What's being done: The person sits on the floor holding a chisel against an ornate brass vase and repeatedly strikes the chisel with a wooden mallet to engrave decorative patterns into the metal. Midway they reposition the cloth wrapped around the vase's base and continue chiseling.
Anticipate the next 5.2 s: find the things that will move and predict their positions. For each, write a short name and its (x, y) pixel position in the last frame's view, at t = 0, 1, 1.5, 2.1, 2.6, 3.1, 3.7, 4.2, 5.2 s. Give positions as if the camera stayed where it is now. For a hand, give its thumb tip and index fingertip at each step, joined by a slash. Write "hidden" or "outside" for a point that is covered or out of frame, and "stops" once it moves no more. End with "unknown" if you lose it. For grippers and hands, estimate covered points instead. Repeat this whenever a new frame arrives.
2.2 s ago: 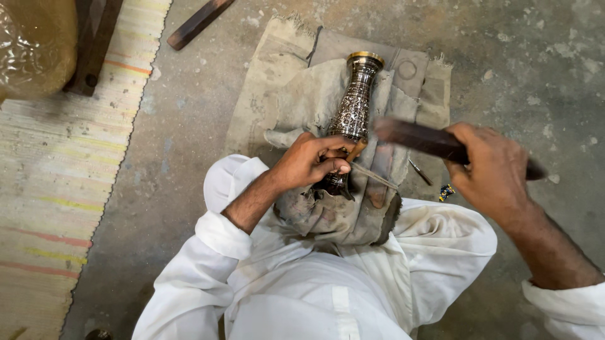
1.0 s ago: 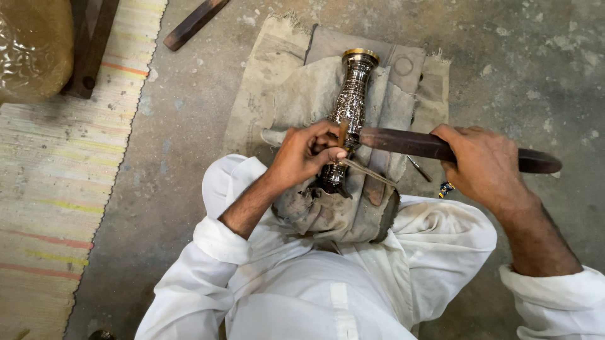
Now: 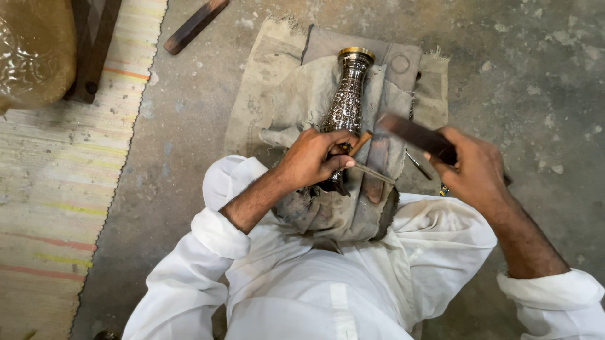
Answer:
dark wooden mallet stick: (440, 148) (438, 154) (436, 134) (444, 133) (432, 148) (385, 228) (385, 228) (385, 228) (401, 169)
small wooden-handled chisel: (357, 146) (358, 149) (359, 147) (360, 148) (334, 127) (249, 143) hidden hidden hidden
beige cord strap: (372, 173) (372, 173) (372, 173) (372, 173) (372, 173) (372, 173) (333, 157) (341, 160) (337, 161)
left hand: (355, 163)/(357, 144) (355, 163)/(359, 143) (355, 162)/(358, 141) (353, 164)/(357, 143) (336, 145)/(334, 130) (254, 145)/(262, 144) (315, 147)/(307, 119) (315, 138)/(307, 117) (302, 113)/(299, 105)
right hand: (432, 156)/(440, 141) (435, 163)/(442, 144) (433, 160)/(442, 143) (435, 156)/(447, 139) (428, 172)/(438, 158) (413, 223)/(416, 216) (351, 176)/(357, 161) (409, 161)/(412, 146) (398, 136)/(394, 140)

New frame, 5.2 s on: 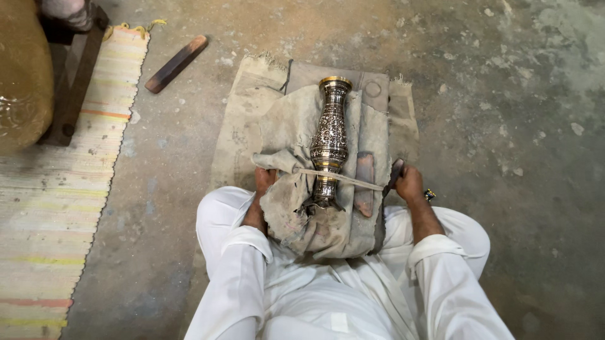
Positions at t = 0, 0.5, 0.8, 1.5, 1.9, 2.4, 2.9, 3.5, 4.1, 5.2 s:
small wooden-handled chisel: hidden (211, 172) (301, 175) (307, 249) (295, 228) (304, 226) (297, 234) (294, 245) (296, 245) (310, 271)
engraved brass vase: (330, 144) (330, 144) (329, 143) (328, 145) (398, 129) (492, 134) (510, 205) (499, 211) stops
partly engraved brass vase: hidden hidden hidden hidden hidden (386, 122) (386, 122) (386, 122) (386, 124) (330, 149)
beige cord strap: (334, 176) (330, 172) (331, 168) (359, 213) (349, 202) (361, 198) (367, 192) (359, 187) (359, 188) (298, 208)
left hand: (288, 139)/(284, 131) (231, 162)/(210, 150) (297, 186)/(304, 168) (307, 241)/(316, 224) (309, 211)/(298, 190) (311, 212)/(309, 203) (305, 215)/(303, 208) (304, 222)/(302, 216) (305, 222)/(303, 216) (319, 258)/(312, 244)
right hand: (379, 153)/(376, 157) (391, 151)/(398, 135) (344, 170)/(315, 147) (335, 156)/(308, 149) (400, 132)/(408, 95) (487, 127)/(485, 118) (489, 188)/(528, 193) (439, 221)/(462, 220) (358, 166)/(364, 155) (322, 209)/(319, 203)

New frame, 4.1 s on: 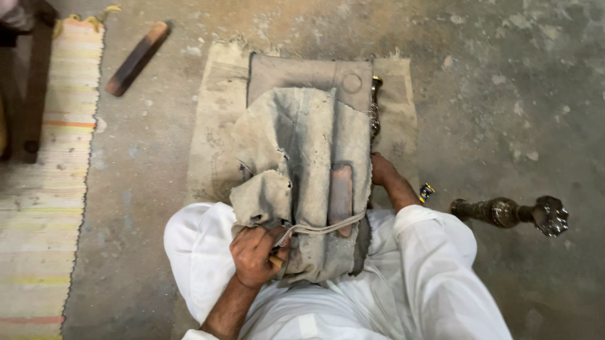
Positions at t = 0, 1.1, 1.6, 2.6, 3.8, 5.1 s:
small wooden-handled chisel: (275, 262) (291, 289) (269, 207) (177, 136) hidden hidden
partly engraved brass vase: (375, 115) (278, 195) stops
beige cord strap: (321, 229) (236, 275) (292, 239) (252, 222) (248, 214) (279, 213)
left hand: (286, 235)/(282, 230) (301, 274)/(292, 261) (277, 204)/(279, 190) (190, 101)/(205, 102) (187, 204)/(183, 203) (272, 170)/(274, 168)
right hand: (347, 162)/(355, 148) (299, 227)/(298, 217) (348, 201)/(351, 198) (322, 221)/(337, 191) stops

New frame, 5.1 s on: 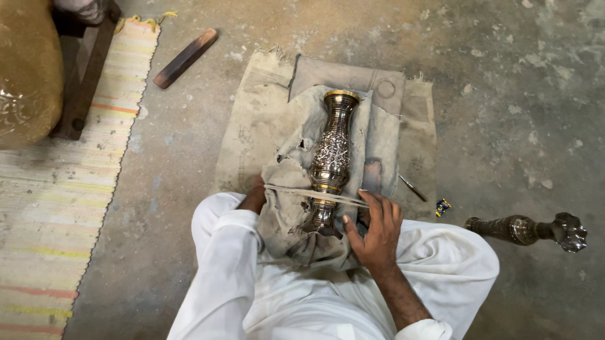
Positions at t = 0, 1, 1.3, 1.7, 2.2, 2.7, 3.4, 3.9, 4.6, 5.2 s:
dark wooden mallet stick: hidden hidden hidden hidden hidden hidden hidden (430, 209) (410, 178) (412, 180)
small wooden-handled chisel: hidden hidden hidden (242, 172) (296, 215) (272, 187) (286, 171) (326, 164) (352, 176) (352, 176)
beige cord strap: (317, 195) (319, 191) (318, 191) (362, 198) stops
left hand: (295, 171)/(297, 170) (296, 159)/(294, 152) (293, 158)/(292, 152) (260, 162)/(260, 156) (292, 215)/(306, 201) (279, 202)/(281, 185) (300, 183)/(300, 169) (330, 186)/(329, 171) (347, 196)/(348, 176) (346, 196)/(346, 176)
right hand: (345, 218)/(362, 191) (346, 214)/(362, 189) (344, 213)/(361, 189) (329, 241)/(344, 221) (337, 218)/(341, 214) (396, 187)/(398, 190) (376, 174)/(366, 176) (420, 197)/(406, 194) (412, 201)/(422, 194) (416, 199)/(426, 188)

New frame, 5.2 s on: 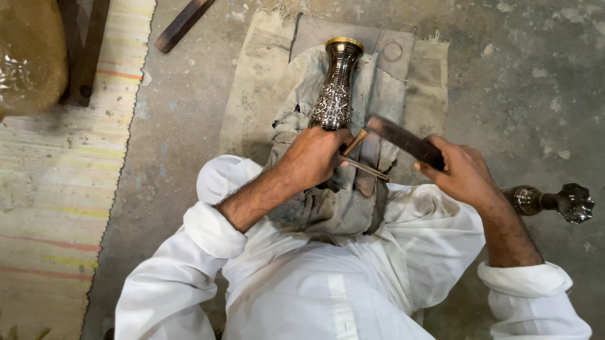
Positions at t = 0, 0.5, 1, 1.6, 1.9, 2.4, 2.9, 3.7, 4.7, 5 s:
dark wooden mallet stick: (416, 148) (420, 136) (426, 120) (419, 130) (422, 144) (419, 133) (429, 99) (411, 99) (404, 131) (416, 150)
small wooden-handled chisel: (353, 144) (351, 143) (350, 144) (348, 145) (346, 146) (344, 143) (340, 141) (332, 141) (343, 133) (359, 142)
left hand: (346, 163)/(347, 144) (347, 163)/(348, 140) (345, 163)/(347, 143) (342, 165)/(345, 143) (341, 164)/(343, 142) (338, 164)/(343, 140) (334, 164)/(339, 140) (328, 160)/(335, 140) (342, 152)/(342, 132) (352, 160)/(357, 139)
right hand: (419, 168)/(430, 157) (417, 159)/(427, 147) (415, 151)/(424, 139) (415, 154)/(424, 140) (419, 158)/(423, 142) (417, 151)/(423, 134) (419, 131)/(432, 118) (417, 124)/(425, 106) (396, 161)/(403, 149) (411, 175)/(420, 164)

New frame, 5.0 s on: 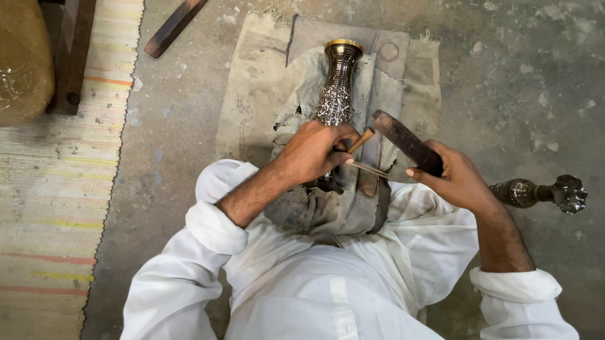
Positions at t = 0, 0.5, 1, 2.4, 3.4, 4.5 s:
dark wooden mallet stick: (414, 148) (417, 140) (411, 152) (418, 140) (420, 136) (430, 135)
right hand: (410, 173)/(418, 162) (405, 164)/(414, 151) (415, 172)/(423, 162) (418, 160)/(430, 150) (419, 154)/(431, 143) (418, 158)/(430, 141)

